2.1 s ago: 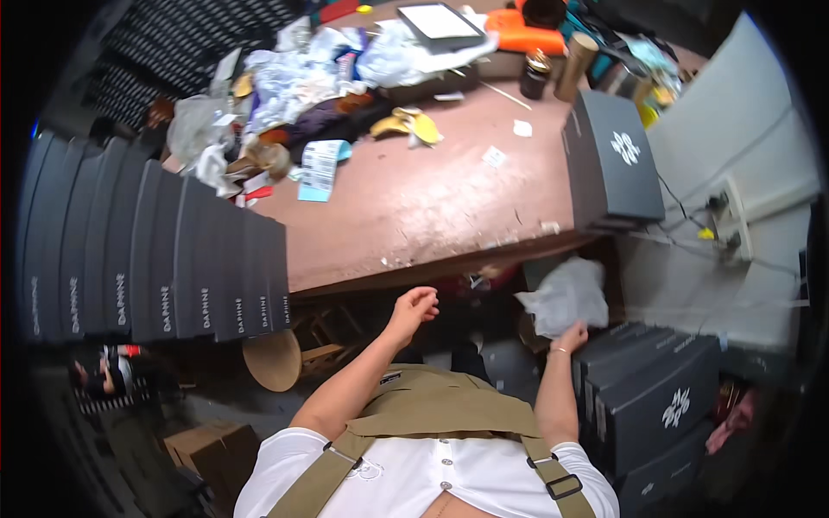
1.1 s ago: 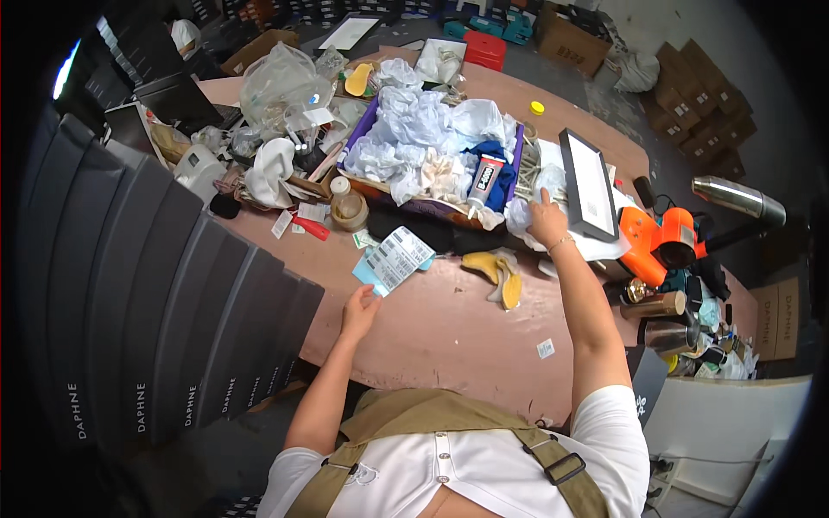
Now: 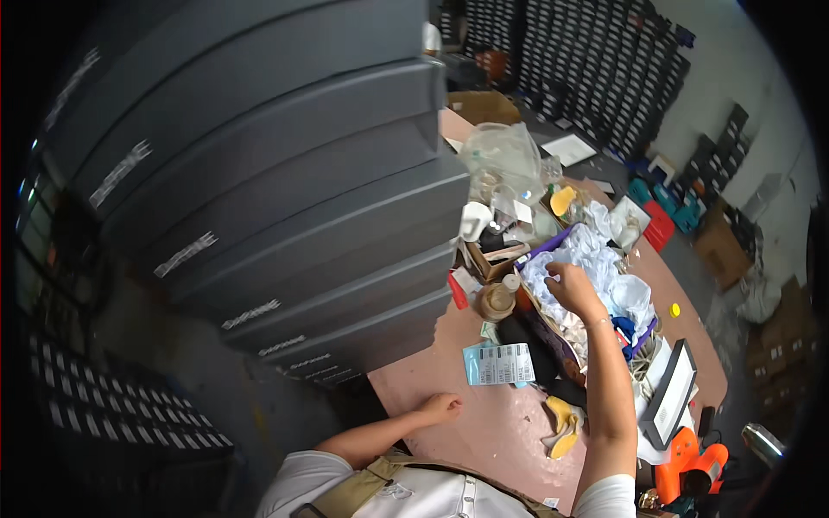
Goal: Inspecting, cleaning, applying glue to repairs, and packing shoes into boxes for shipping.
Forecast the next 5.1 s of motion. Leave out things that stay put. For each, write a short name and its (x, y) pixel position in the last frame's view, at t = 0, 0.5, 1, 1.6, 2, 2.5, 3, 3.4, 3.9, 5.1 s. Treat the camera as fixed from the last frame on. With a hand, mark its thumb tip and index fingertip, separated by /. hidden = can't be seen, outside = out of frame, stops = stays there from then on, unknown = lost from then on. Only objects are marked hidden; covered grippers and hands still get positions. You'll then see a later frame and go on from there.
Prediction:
dark grey shoebox base: hidden hidden hidden (445, 491) (463, 483) (431, 492) (518, 467) stops
dark grey shoebox lid with white lining: hidden hidden hidden (469, 491) (492, 478) (496, 472) (505, 472) (464, 423) (454, 407) (454, 407)
silver rhinestone sandal: hidden hidden hidden hidden hidden hidden hidden (519, 464) (517, 465) (475, 461)
white tissue shoe wrap: hidden hidden hidden hidden hidden hidden hidden (497, 467) (471, 480) (491, 463)
left hand: (459, 411)/(459, 405) (413, 433)/(417, 421) (390, 425)/(410, 401) (454, 437)/(472, 440) (466, 433)/(483, 439) (468, 429)/(481, 446) (465, 439)/(463, 435) (425, 411)/(446, 378) (463, 462)/(471, 462) (477, 434)/(517, 430)

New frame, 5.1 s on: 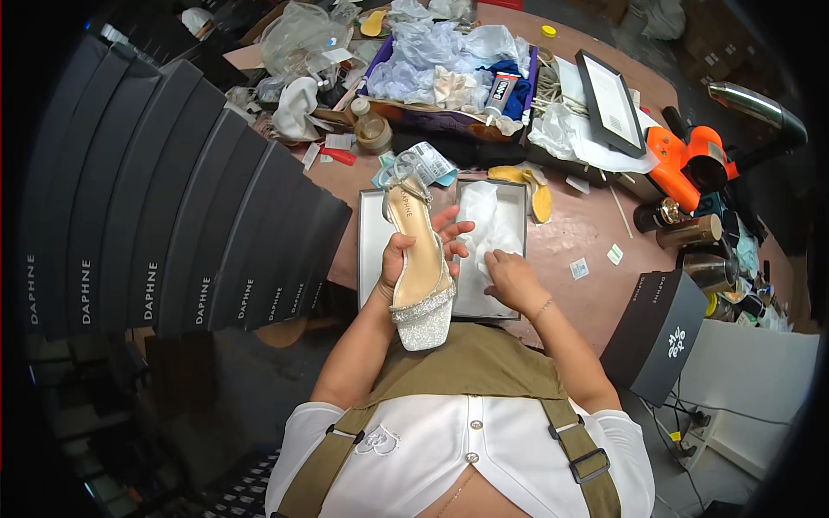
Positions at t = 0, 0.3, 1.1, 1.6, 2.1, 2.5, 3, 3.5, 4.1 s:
silver rhinestone sandal: (418, 259) (433, 271) (436, 242) (444, 246) (450, 258) (451, 238) (435, 197) (460, 284) (432, 244)
white tissue shoe wrap: (484, 265) (492, 245) stops
left hand: (411, 237)/(458, 209) (436, 261)/(467, 231) (446, 226)/(463, 246) (456, 235)/(463, 238) (442, 229)/(444, 214) (455, 250)/(464, 233) (398, 204)/(422, 182) (428, 313)/(468, 310) (439, 286)/(455, 273)
right hand: (487, 280)/(490, 263) (462, 276)/(465, 275) (442, 297)/(443, 290) (480, 233)/(485, 220) (477, 263)/(484, 256) (448, 246)/(450, 221) (465, 266)/(466, 242) (499, 237)/(494, 216) (541, 206)/(539, 196)

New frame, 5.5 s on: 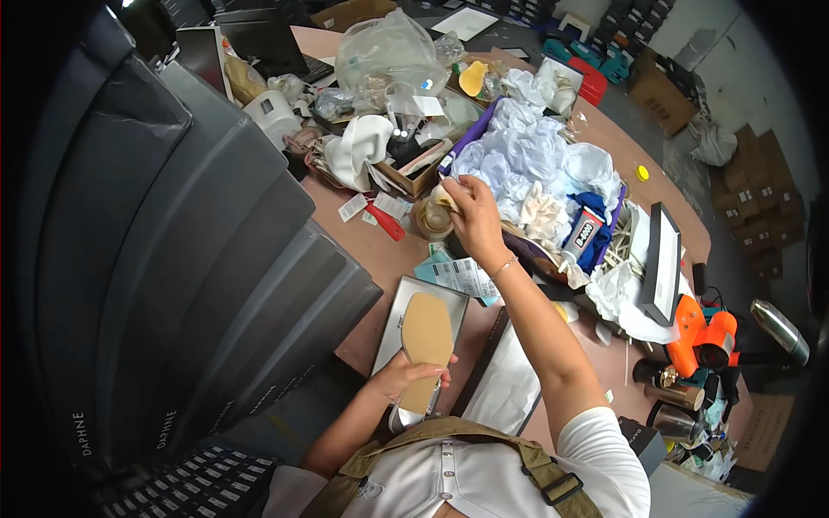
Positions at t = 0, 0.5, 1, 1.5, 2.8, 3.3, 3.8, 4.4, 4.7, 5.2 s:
silver rhinestone sandal: (424, 350) (413, 368) (391, 379) (478, 438) (543, 493) (531, 483) (539, 487) (546, 451) stops
yellow and cream cleaning pad: (447, 198) (507, 209) (463, 211) (464, 406) (461, 457) (458, 441) (494, 424) (618, 401) stops
small clear bottle with white top: (439, 201) (466, 200) (444, 209) (438, 205) stops
white tissue shoe wrap: (520, 400) (520, 400) (520, 400) (520, 400) (520, 400) (520, 400) (520, 400) (503, 435) (600, 419) (624, 454)
translucent white box liner sheet: (508, 386) (508, 386) (508, 386) (508, 386) (508, 386) (508, 386) (508, 386) (508, 386) (503, 361) (438, 351)
white tissue shoe wrap: hidden hidden hidden hidden hidden hidden hidden hidden (511, 323) (504, 340)
left hand: (438, 371)/(446, 356) (436, 383)/(452, 374) (430, 392)/(446, 372) (450, 429)/(465, 410) (454, 444)/(468, 422) (451, 440)/(461, 418) (459, 434)/(470, 415) (484, 375)/(507, 358) (494, 380)/(500, 375) (354, 346)/(351, 344)
right hand: (451, 215)/(448, 189) (510, 202)/(531, 179) (466, 215)/(468, 184) (481, 416)/(470, 401) (462, 444)/(467, 439) (449, 433)/(451, 427) (485, 424)/(489, 414) (483, 436)/(482, 425) (580, 405)/(585, 395) (498, 385)/(512, 376)

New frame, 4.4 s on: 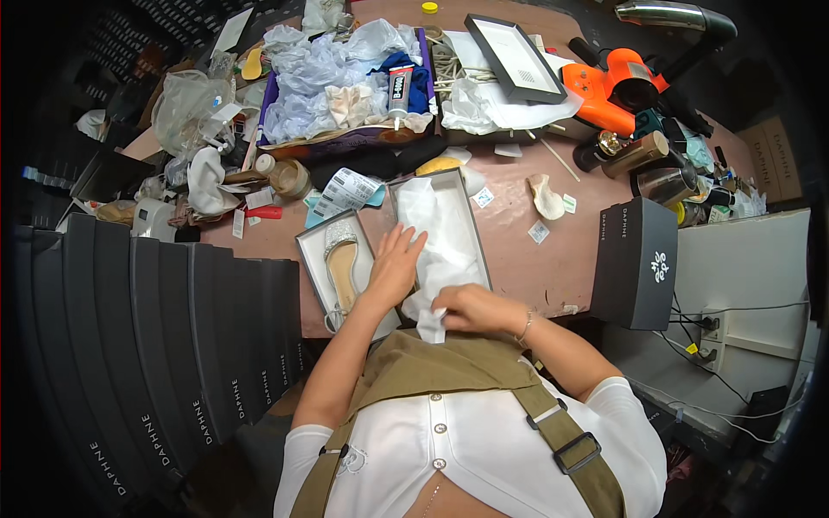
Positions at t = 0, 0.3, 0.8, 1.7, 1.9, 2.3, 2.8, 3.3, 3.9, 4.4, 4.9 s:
silver rhinestone sandal: hidden hidden (426, 245) (561, 253) stops
white tissue shoe wrap: (435, 298) (524, 215) (534, 222) stops
translucent white box liner sheet: (421, 214) (434, 240) (360, 272) (372, 266) (377, 250) (411, 249) (467, 243) (458, 243) (441, 244) (417, 242) (447, 228)
white tissue shoe wrap: hidden (415, 205) (420, 223) (563, 237) stops
left hand: (415, 262)/(420, 233) (442, 262)/(445, 254) (302, 319)/(298, 319) (281, 310)/(273, 295) (425, 287)/(431, 265) (421, 294)/(421, 270) (452, 270)/(459, 261) (396, 266)/(379, 256) (352, 230)/(343, 211) (419, 276)/(395, 245) (391, 256)/(387, 234)
right hand: (449, 315)/(439, 306) (528, 225)/(525, 213) (438, 262)/(448, 246) (469, 252)/(468, 238) (454, 263)/(457, 255) (469, 246)/(473, 236) (536, 231)/(533, 219) (438, 299)/(432, 261) (428, 284)/(426, 249) (424, 285)/(423, 251) (463, 243)/(488, 201)

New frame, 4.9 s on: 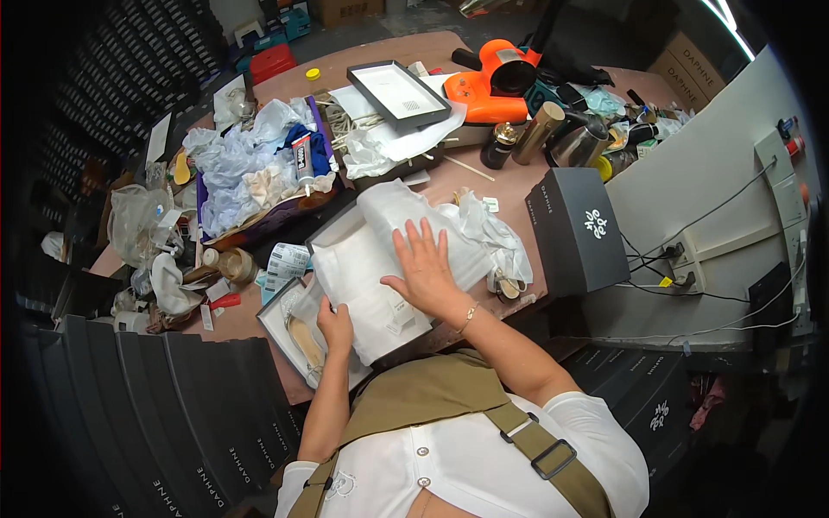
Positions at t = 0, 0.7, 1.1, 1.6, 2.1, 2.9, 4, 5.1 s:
silver rhinestone sandal: (503, 259) (503, 259) (461, 245) (372, 286) (431, 235) (354, 302) (352, 331) (346, 346)
yellow and cream cleaning pad: hidden hidden (473, 213) (473, 213) (473, 213) (468, 205) (351, 288) (303, 294)
white tissue shoe wrap: (453, 225) (453, 225) (453, 225) (453, 225) (453, 225) (433, 253) (460, 283) (460, 283)
translucent white box liner sheet: (382, 265) (377, 286) (369, 246) stops
white tissue shoe wrap: (495, 242) (495, 242) (437, 235) (337, 289) (377, 301) (337, 258) stops
left hand: (342, 306)/(333, 288) (383, 321)/(366, 293) (398, 278)/(377, 255) (294, 298)/(309, 275) (412, 329)/(401, 291) (322, 276)/(366, 276) (323, 299)/(368, 295) (306, 333)/(352, 323)
right hand: (393, 273)/(401, 228) (462, 267)/(482, 229) (474, 276)/(463, 258) (432, 271)/(408, 280) (478, 253)/(469, 248) (440, 236)/(444, 229) (379, 299)/(357, 285) (326, 307)/(324, 300)

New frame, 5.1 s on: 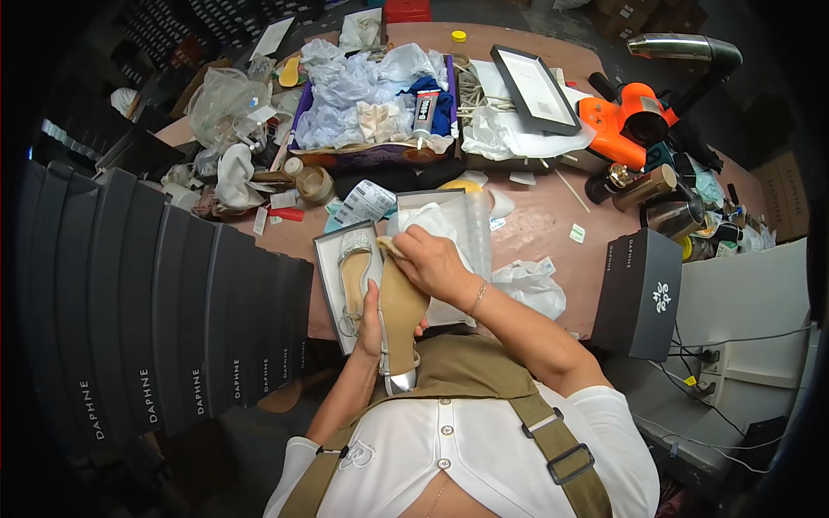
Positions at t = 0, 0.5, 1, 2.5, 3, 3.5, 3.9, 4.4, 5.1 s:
silver rhinestone sandal: (402, 311) (407, 312) (405, 311) (403, 303) (397, 285) (410, 289) (445, 280) (432, 256) (405, 260)
yellow and cream cleaning pad: (390, 247) (432, 261) (426, 260) (419, 287) (467, 243) (473, 235) (514, 236) stops
left hand: (366, 283)/(414, 291) (384, 283)/(427, 293) (373, 280)/(422, 293) (369, 269)/(417, 269) (368, 247)/(413, 248) (380, 245)/(419, 246) (445, 304)/(431, 220) (406, 299)/(385, 241) (402, 274)/(406, 252)
right hand: (399, 266)/(401, 259) (433, 275)/(438, 263) (425, 291)/(429, 283) (431, 287)/(425, 274) (461, 230)/(458, 220) (474, 235)/(469, 219) (468, 276)/(457, 230) (496, 285)/(487, 241) (455, 306)/(450, 274)

